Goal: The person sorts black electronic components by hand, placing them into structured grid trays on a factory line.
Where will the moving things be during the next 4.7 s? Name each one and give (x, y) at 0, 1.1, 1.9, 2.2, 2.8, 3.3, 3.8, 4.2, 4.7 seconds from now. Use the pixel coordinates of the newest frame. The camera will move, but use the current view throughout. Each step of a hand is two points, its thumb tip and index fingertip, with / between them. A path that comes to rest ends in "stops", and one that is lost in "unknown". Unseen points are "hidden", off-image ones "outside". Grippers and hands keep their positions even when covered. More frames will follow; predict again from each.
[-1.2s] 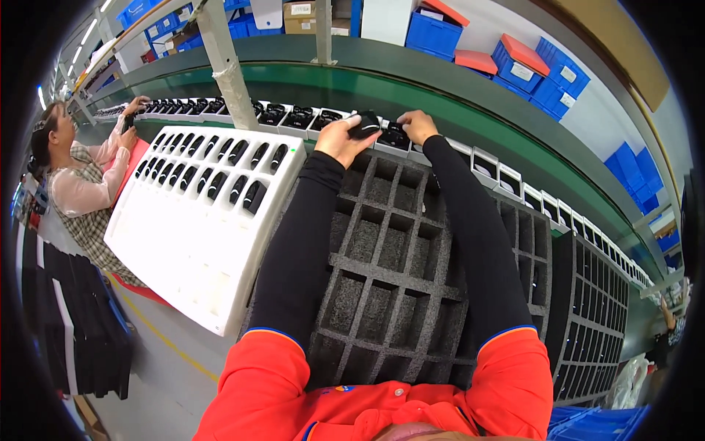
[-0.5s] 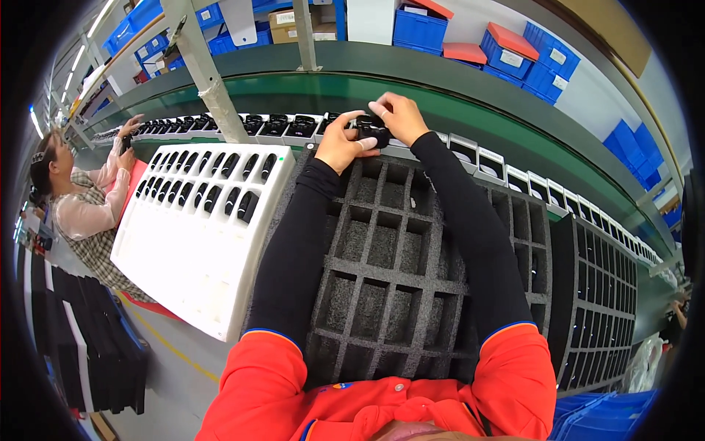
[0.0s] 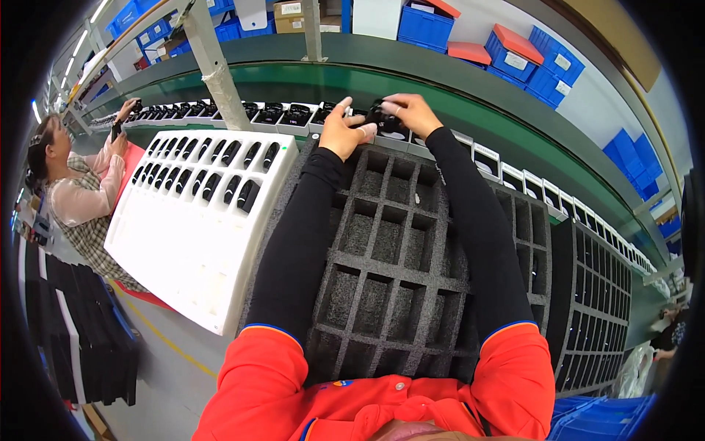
black earbud charging case: (381, 115) (316, 108) (316, 108) (316, 108) hidden hidden hidden hidden hidden
black earbud charging case: hidden (548, 263) (467, 127) (344, 112) (347, 117) (354, 119) (354, 116) (355, 113) (357, 106)
black earbud charging case: hidden (532, 256) (434, 210) (289, 155) (306, 157) (271, 131) (299, 121) (321, 125) (396, 114)
left hand: (371, 128)/(355, 102) (504, 267)/(502, 248) (394, 118)/(418, 152) (332, 103)/(348, 109) (353, 127)/(343, 104) (283, 119)/(305, 118) (334, 134)/(319, 108) (343, 140)/(321, 107) (364, 131)/(352, 112)
right hand: (383, 107)/(382, 108) (538, 276)/(543, 247) (458, 144)/(453, 104) (366, 117)/(362, 92) (363, 99)/(352, 99) (363, 108)/(364, 103) (327, 107)/(327, 105) (350, 109)/(348, 111) (395, 105)/(401, 104)

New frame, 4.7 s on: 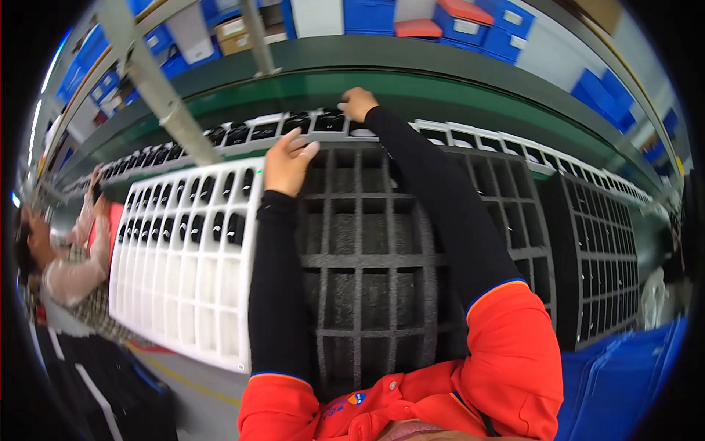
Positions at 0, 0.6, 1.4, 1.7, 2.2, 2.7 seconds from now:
black earbud charging case: hidden hidden (524, 170) (509, 143) (326, 152) (305, 134)
black earbud charging case: hidden hidden (485, 181) (433, 166) (297, 205) (273, 194)
left hand: (315, 145)/(298, 128) (450, 183)/(441, 166) (487, 190)/(488, 172) (431, 118)/(447, 144) (324, 168)/(310, 133) (266, 157)/(269, 152)
right hand: (340, 106)/(346, 102) (507, 177)/(504, 161) (534, 170)/(534, 156) (521, 143)/(515, 123) (349, 129)/(328, 115) (301, 118)/(299, 116)

